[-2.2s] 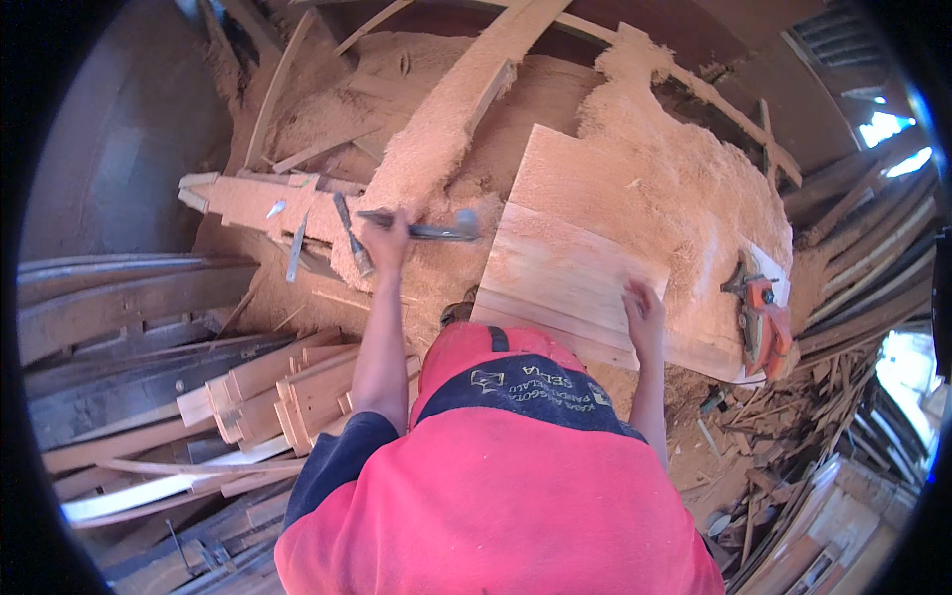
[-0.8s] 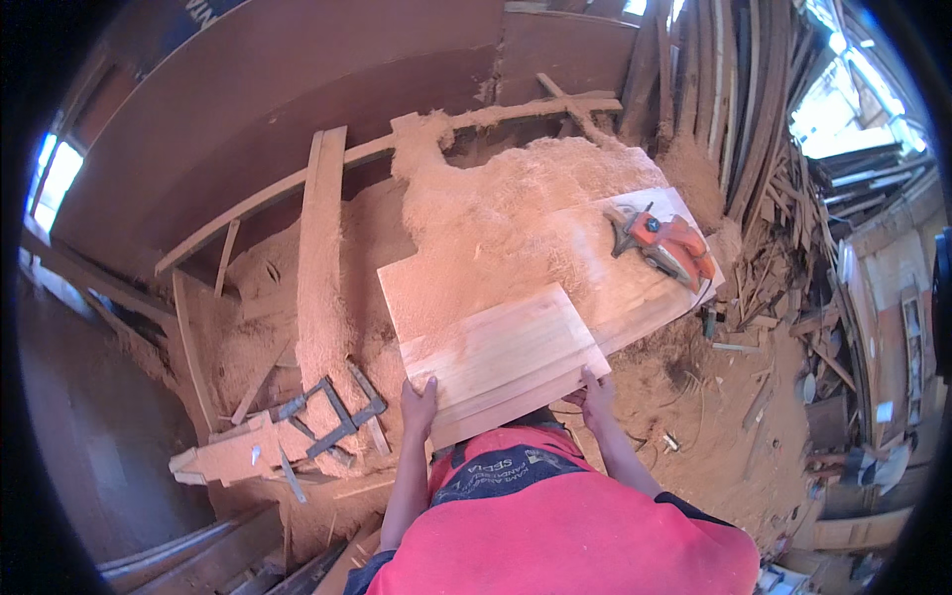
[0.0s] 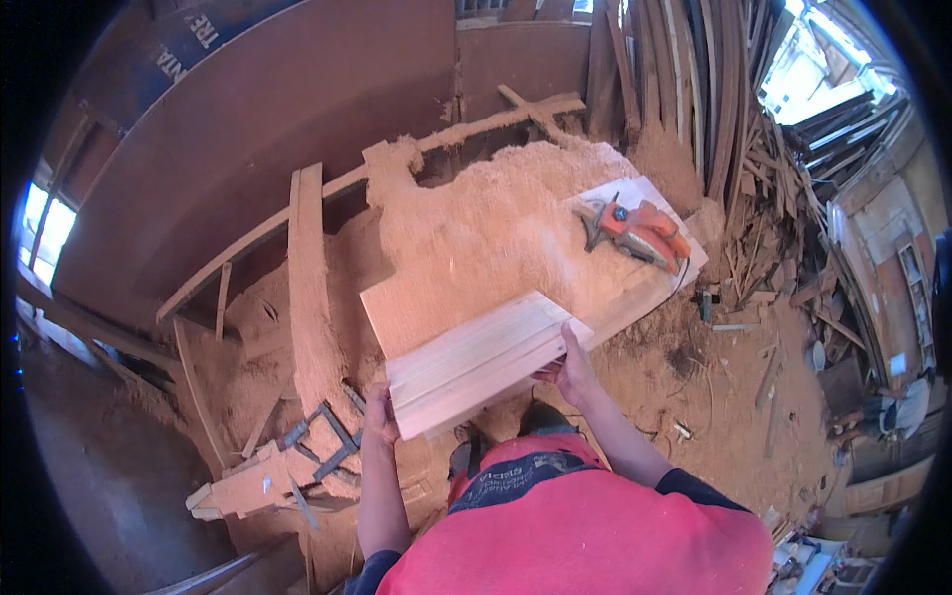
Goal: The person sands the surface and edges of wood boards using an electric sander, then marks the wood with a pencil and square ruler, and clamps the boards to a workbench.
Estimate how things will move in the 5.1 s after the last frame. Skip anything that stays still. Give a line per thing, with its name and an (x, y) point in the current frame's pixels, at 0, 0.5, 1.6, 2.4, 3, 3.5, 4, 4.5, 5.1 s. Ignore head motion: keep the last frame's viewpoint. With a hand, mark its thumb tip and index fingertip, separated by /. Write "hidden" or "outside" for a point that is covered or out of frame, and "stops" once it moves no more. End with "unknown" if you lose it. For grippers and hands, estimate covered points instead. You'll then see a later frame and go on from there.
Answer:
light wooden panel: (479, 364) (475, 426) (461, 379) (437, 370) (430, 369) (429, 367) (432, 377) stops
metal F-clamp: (333, 439) (333, 439) (333, 439) (333, 439) (333, 439) (333, 439) (347, 432) (338, 417) (345, 397)
left hand: (389, 374)/(408, 368) (416, 493)/(420, 489) (423, 435)/(417, 436) (426, 420)/(426, 425) (426, 413)/(424, 414) (429, 415)/(426, 412) (331, 444)/(341, 450) (305, 420)/(320, 417) (347, 397)/(355, 414)
right hand: (556, 333)/(543, 336) (534, 401)/(528, 401) (523, 420)/(516, 409) (533, 395)/(529, 388) (535, 397)/(532, 388) (535, 396)/(530, 390) (566, 385)/(566, 379) (552, 379)/(551, 371) (352, 362)/(357, 337)

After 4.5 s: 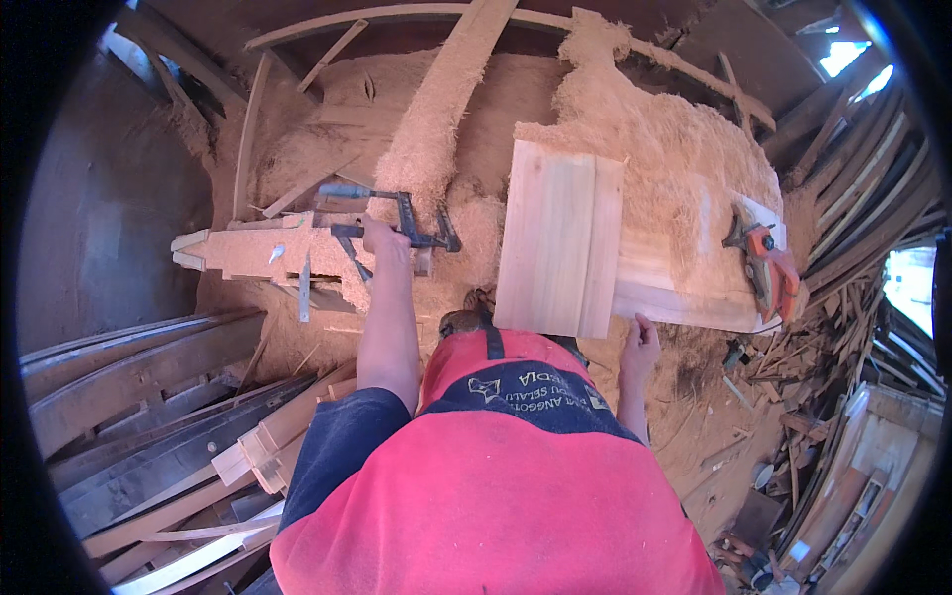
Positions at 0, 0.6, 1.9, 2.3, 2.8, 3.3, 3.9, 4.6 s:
metal F-clamp: (405, 226) (479, 217) (481, 207) (482, 207) (503, 204) (521, 209) stops
left hand: (361, 211)/(377, 216) (447, 214)/(442, 235) (460, 189)/(457, 198) (457, 192)/(455, 201) (471, 189)/(464, 189) (489, 191)/(479, 193) (494, 191)/(482, 192) (487, 189)/(475, 188)
right hand: (633, 322)/(635, 314) (502, 185)/(518, 163) (514, 196)/(512, 182) (516, 195)/(515, 182) (541, 196)/(541, 184) (555, 201)/(560, 185) (555, 205)/(566, 183) (548, 207)/(559, 183)

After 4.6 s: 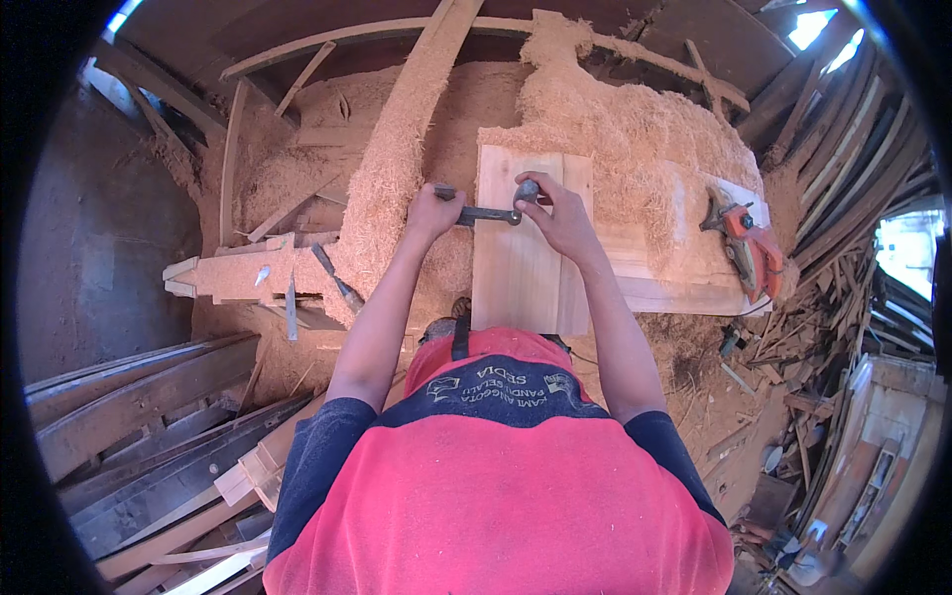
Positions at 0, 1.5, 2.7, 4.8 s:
orange electric planer: (748, 247) (748, 247) (752, 247) (583, 334)
left hand: (460, 197)/(450, 197) (523, 185)/(514, 193) (485, 176)/(485, 184) (546, 346)/(510, 354)
right hand: (513, 207)/(524, 184) (661, 369)/(658, 373) (758, 270)/(756, 260) (616, 350)/(612, 335)

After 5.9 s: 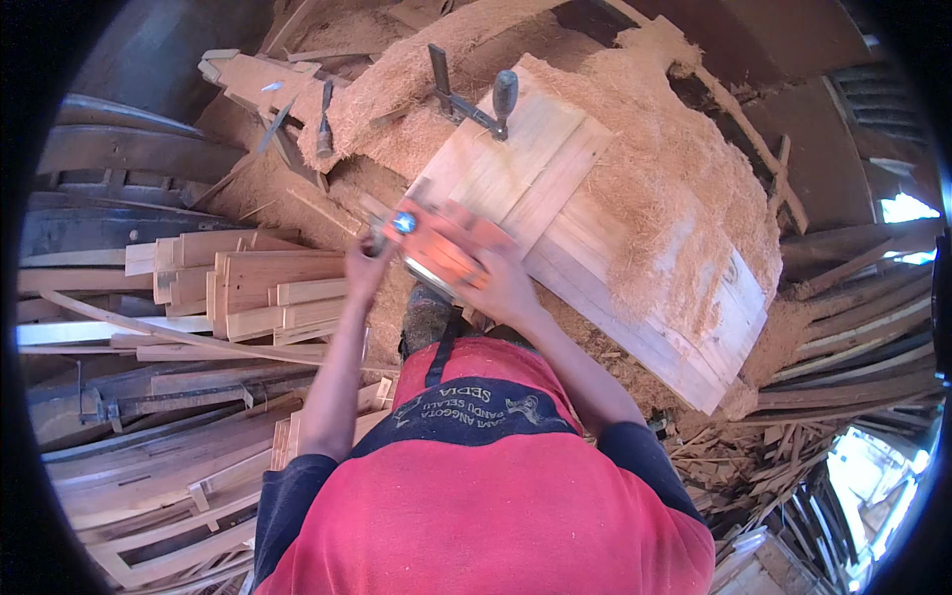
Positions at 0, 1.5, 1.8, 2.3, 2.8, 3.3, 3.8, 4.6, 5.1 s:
orange electric planer: (445, 248) (509, 298) (467, 271) (422, 239) (480, 279) (409, 227) (481, 281) (505, 298) (406, 228)
left hand: (403, 243)/(382, 239) (466, 290)/(432, 268) (428, 262)/(398, 247) (384, 233)/(370, 227) (439, 273)/(408, 256) (360, 221)/(353, 214) (440, 275)/(407, 259) (463, 290)/(425, 269) (359, 220)/(348, 215)
right hand: (461, 283)/(476, 263) (525, 339)/(532, 307) (483, 310)/(497, 292) (441, 278)/(457, 261) (496, 321)/(513, 305) (417, 262)/(434, 249) (502, 327)/(515, 310) (519, 339)/(536, 323) (413, 265)/(430, 249)

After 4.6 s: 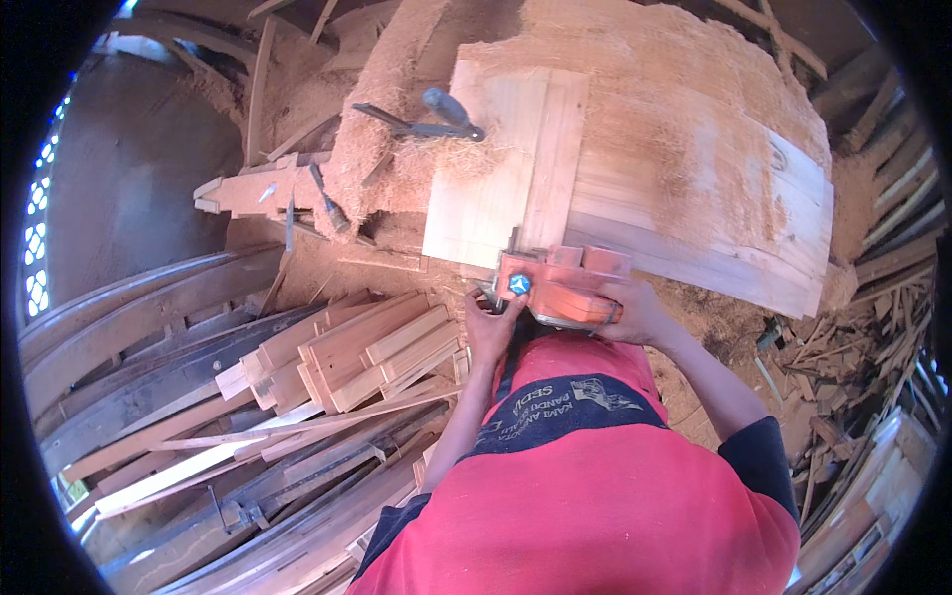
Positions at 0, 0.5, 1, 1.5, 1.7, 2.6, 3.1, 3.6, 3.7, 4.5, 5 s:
orange electric planer: (559, 289) (441, 264) (548, 286) (425, 259) (485, 270) (459, 267) (507, 278) (479, 278) (528, 284) (486, 274) (495, 277)
left hand: (520, 297)/(479, 290) (399, 275)/(389, 273) (507, 296)/(468, 288) (385, 271)/(371, 268) (443, 289)/(420, 279) (421, 280)/(403, 272) (470, 291)/(435, 283) (439, 290)/(415, 278) (492, 297)/(454, 283) (452, 289)/(429, 275) (456, 292)/(429, 280)
right hand: (585, 327)/(597, 303) (457, 301)/(467, 278) (575, 325)/(585, 302) (446, 293)/(457, 275) (510, 309)/(520, 291) (480, 303)/(494, 282) (535, 316)/(545, 291) (509, 324)/(517, 296) (557, 331)/(566, 302) (514, 321)/(520, 295) (519, 326)/(526, 298)

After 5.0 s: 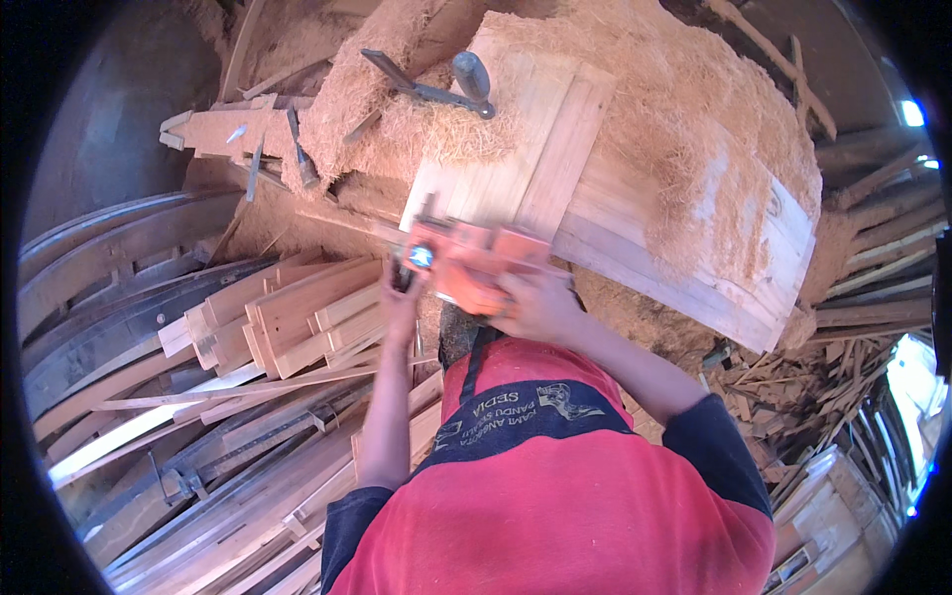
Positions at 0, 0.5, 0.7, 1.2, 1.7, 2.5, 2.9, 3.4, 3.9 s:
orange electric planer: (470, 265) (507, 284) (539, 295) (401, 246) (533, 292) (539, 295) (469, 267) (488, 276) (491, 277)
left hand: (424, 272)/(395, 255) (463, 290)/(429, 271) (496, 300)/(456, 279) (360, 252)/(347, 238) (489, 300)/(449, 282) (490, 299)/(455, 283) (418, 274)/(401, 262) (438, 283)/(423, 269) (448, 285)/(414, 269)
right hand: (492, 323)/(504, 295) (535, 336)/(542, 306) (568, 346)/(577, 319) (417, 293)/(421, 267) (564, 344)/(572, 321) (563, 344)/(570, 318) (491, 320)/(498, 297) (513, 329)/(520, 302) (519, 329)/(524, 305)

